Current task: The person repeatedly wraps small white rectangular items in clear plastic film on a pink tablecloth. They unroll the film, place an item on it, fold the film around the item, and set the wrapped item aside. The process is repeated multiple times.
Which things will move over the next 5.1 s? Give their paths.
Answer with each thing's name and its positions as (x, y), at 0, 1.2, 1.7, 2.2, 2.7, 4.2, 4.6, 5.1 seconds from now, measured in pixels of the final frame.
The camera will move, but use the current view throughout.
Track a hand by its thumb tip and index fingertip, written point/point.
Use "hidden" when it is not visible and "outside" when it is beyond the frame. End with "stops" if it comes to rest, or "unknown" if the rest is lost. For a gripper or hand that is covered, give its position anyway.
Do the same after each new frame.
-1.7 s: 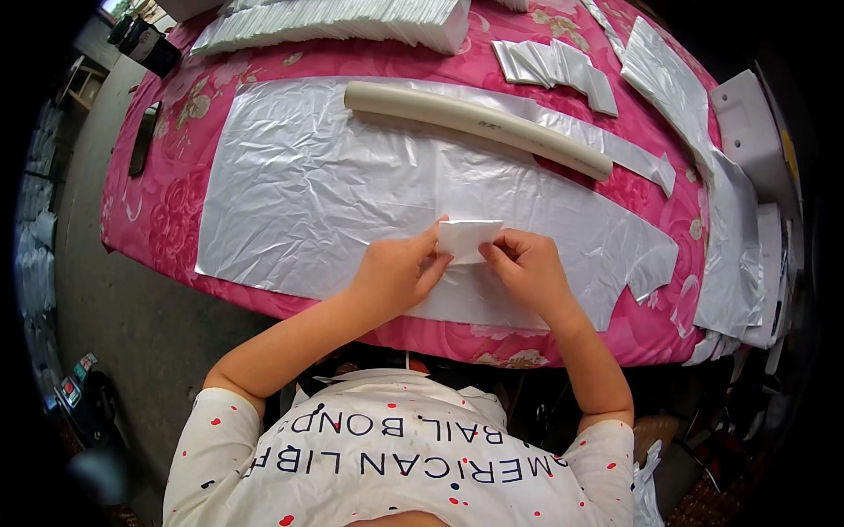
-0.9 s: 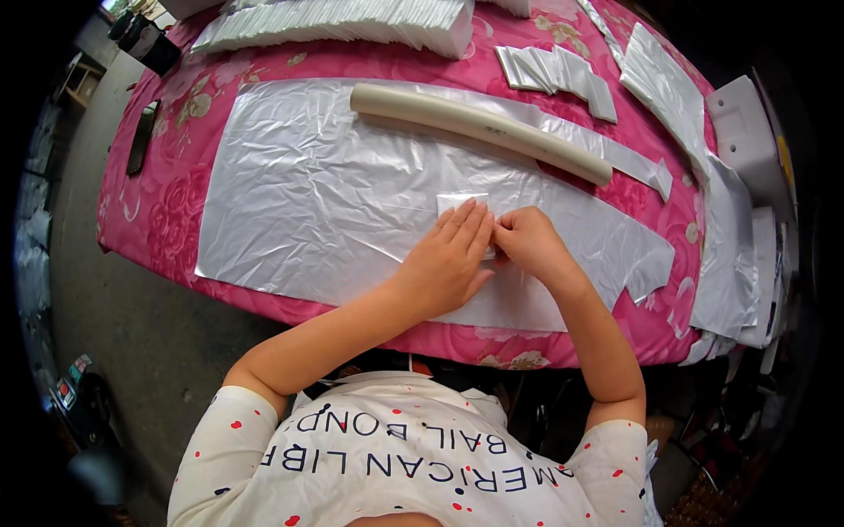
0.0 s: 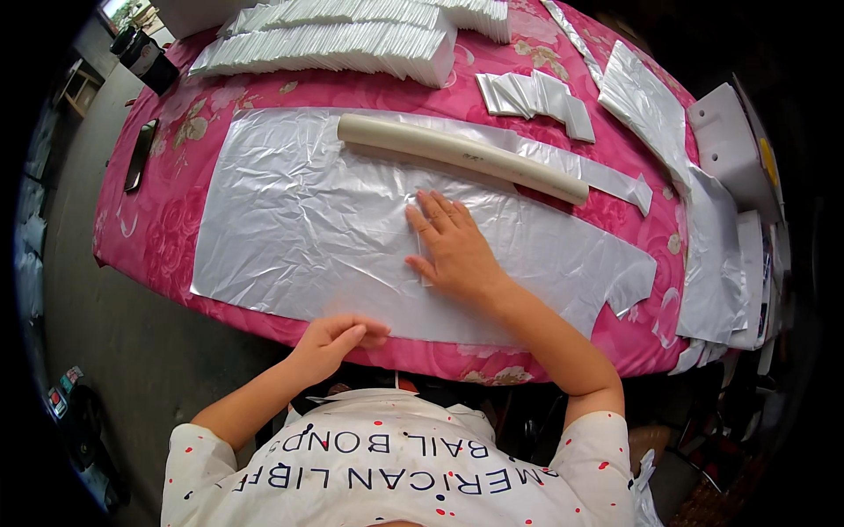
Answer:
cream plastic tube: (467, 153) (467, 153) (460, 176) (472, 256) (483, 261) (488, 269) (487, 270) (481, 270)
small folded white plastic bag: (438, 227) (577, 124) (590, 130) stops
thin white plastic bag: (380, 235) (380, 235) (380, 235) (380, 235) (380, 235) (431, 236) (368, 234) (356, 220)
left hand: (364, 331)/(381, 328) (343, 356)/(345, 340) (428, 298)/(442, 257) (476, 321)/(485, 265) (481, 329)/(491, 279) (520, 337)/(526, 300) (302, 254)/(303, 252) (423, 273)/(439, 234)
right hand: (409, 258)/(414, 211) (584, 126)/(595, 123) (527, 248)/(531, 210) (612, 302)/(631, 280) (562, 288)/(585, 254) (562, 324)/(576, 326) (480, 369)/(506, 352) (462, 373)/(479, 373)

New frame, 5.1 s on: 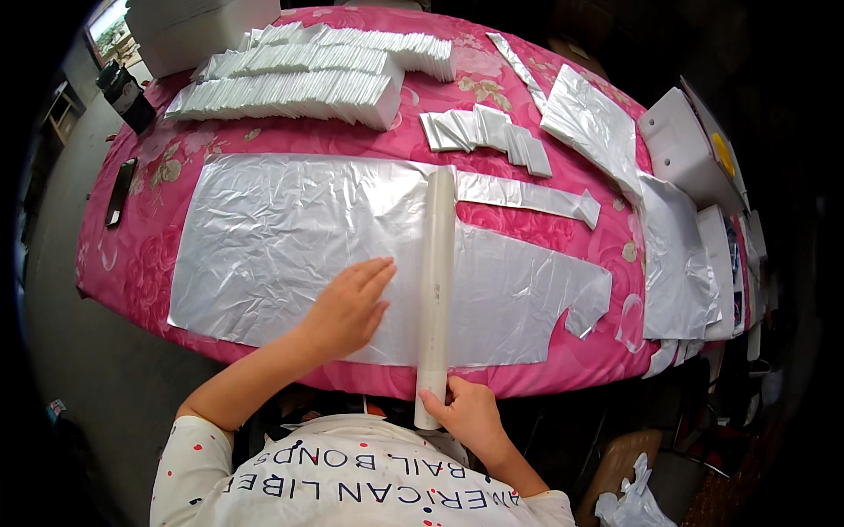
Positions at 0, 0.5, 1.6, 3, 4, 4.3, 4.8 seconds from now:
cream plastic tube: (435, 298) (438, 293) (442, 294) (442, 294) (210, 253) (207, 257) (316, 230)
thin white plastic bag: (319, 257) (318, 250) (323, 253) (311, 249) (234, 230) (232, 227) (346, 194)
left hand: (378, 302)/(390, 264) (420, 312)/(422, 268) (422, 313)/(427, 267) (405, 181)/(424, 199) (211, 354)/(178, 326) (211, 371)/(219, 332) (280, 338)/(292, 311)
right hand: (424, 395)/(442, 396) (433, 314)/(448, 330) (560, 171)/(550, 162) (449, 318)/(444, 278) (185, 278)/(176, 237) (176, 246)/(201, 207) (267, 227)/(291, 206)

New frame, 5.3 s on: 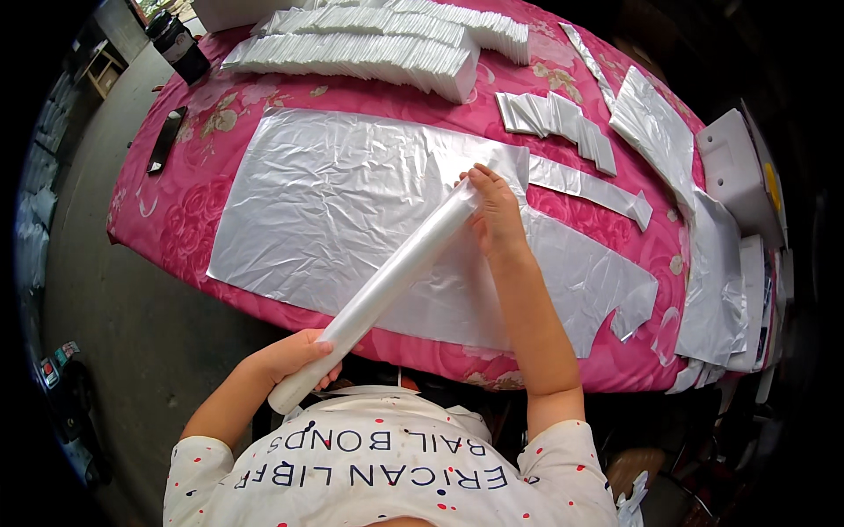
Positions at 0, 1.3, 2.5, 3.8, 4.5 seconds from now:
cream plastic tube: (376, 298) (402, 354) (468, 220) (444, 154) (444, 154)
thin white plastic bag: (402, 269) (484, 248) (423, 247) (416, 283) (430, 215)
left hand: (334, 345)/(356, 347) (300, 366)/(318, 342) (434, 387)/(447, 328) (383, 363)/(409, 342) (411, 265)/(402, 213)
right hand: (470, 171)/(472, 167) (555, 176)/(553, 179) (503, 254)/(500, 216) (439, 308)/(413, 281) (437, 242)/(446, 258)

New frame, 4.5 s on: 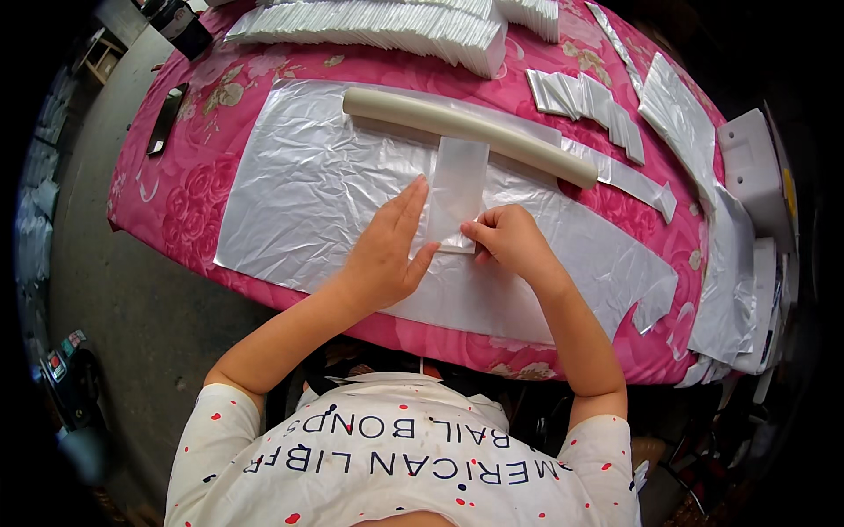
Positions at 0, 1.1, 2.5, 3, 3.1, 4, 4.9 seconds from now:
thin white plastic bag: (458, 198) (457, 254) (459, 221) (372, 271) (343, 313) (614, 136) hidden
small bunch of folded white bags: (587, 103) (587, 103) (587, 103) (587, 103) (587, 103) (575, 108) (582, 80)
left hand: (438, 252)/(429, 195) (432, 296)/(445, 276) (477, 270)/(453, 188) (343, 343)/(353, 338) (334, 339)/(344, 336) (541, 84)/(530, 93) (570, 104)/(565, 91)
right hand: (464, 226)/(472, 242) (479, 264)/(464, 247) (478, 235)/(493, 213) (336, 288)/(347, 237) (316, 327)/(316, 280) (617, 129)/(628, 138) (580, 104)/(590, 87)

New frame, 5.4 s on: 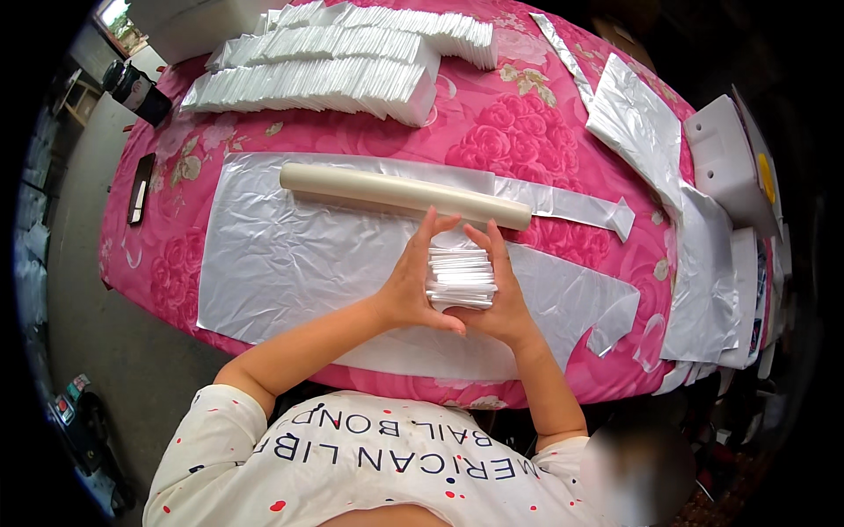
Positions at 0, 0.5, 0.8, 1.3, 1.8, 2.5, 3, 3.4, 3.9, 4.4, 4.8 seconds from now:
small bunch of folded white bags: (462, 277) (459, 268) (456, 275) (469, 283) (467, 287) (503, 109) (457, 62) (442, 54) (449, 66) stops
left hand: (463, 329)/(432, 206) (453, 301)/(445, 233) (450, 305)/(451, 234) (452, 332)/(437, 231) (458, 332)/(426, 232) (500, 143)/(483, 108) (466, 86)/(425, 78) (476, 96)/(447, 58) (428, 151)/(447, 109) (403, 180)/(420, 130) (397, 251)/(414, 203)
right hand: (440, 316)/(487, 222) (459, 309)/(481, 229) (462, 298)/(453, 222) (459, 314)/(508, 244) (461, 313)/(489, 240) (500, 141)/(502, 105) (453, 101)/(469, 72) (450, 107)/(472, 69) (454, 98)/(479, 74) (467, 104)/(480, 79) (467, 145)/(478, 116)

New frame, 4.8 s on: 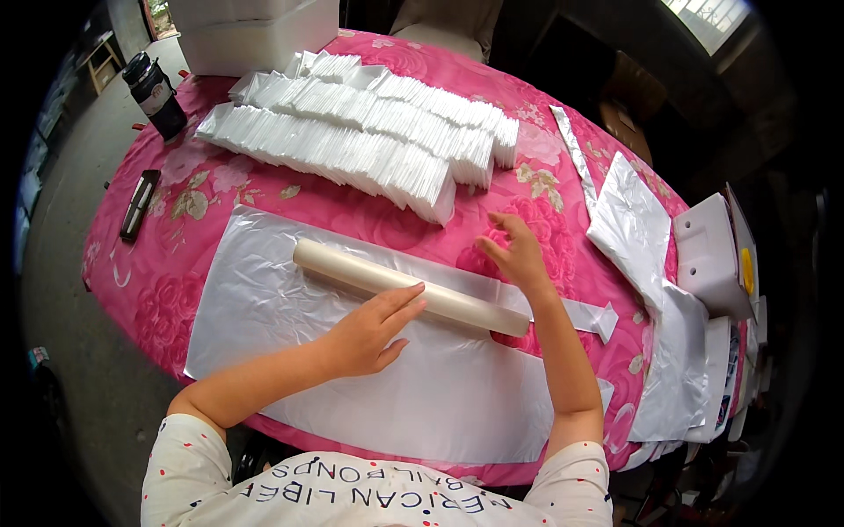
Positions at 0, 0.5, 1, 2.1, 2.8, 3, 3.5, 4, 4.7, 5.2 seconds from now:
cream plastic tube: (411, 290) (431, 378) (453, 401) (464, 413) (461, 429) (458, 414) stops
thin white plastic bag: (382, 349) (382, 349) (382, 349) (422, 367) (343, 323) (338, 315) (345, 341) (345, 332) stops
left hand: (401, 343)/(427, 304) (421, 430)/(436, 389) (450, 444)/(466, 410) (464, 463)/(476, 430) (280, 348)/(286, 342) (234, 314)/(240, 299) (432, 402)/(447, 368) (432, 404)/(445, 366) (429, 405)/(442, 367) (437, 390)/(446, 352)
right hand: (477, 244)/(492, 216) (440, 439)/(454, 407) (555, 402)/(575, 379) (610, 413)/(613, 411) (428, 478)/(455, 465) (421, 477)/(446, 464) (429, 466)/(446, 465) (530, 279)/(519, 273) (427, 290)/(407, 268) (304, 375)/(304, 330)

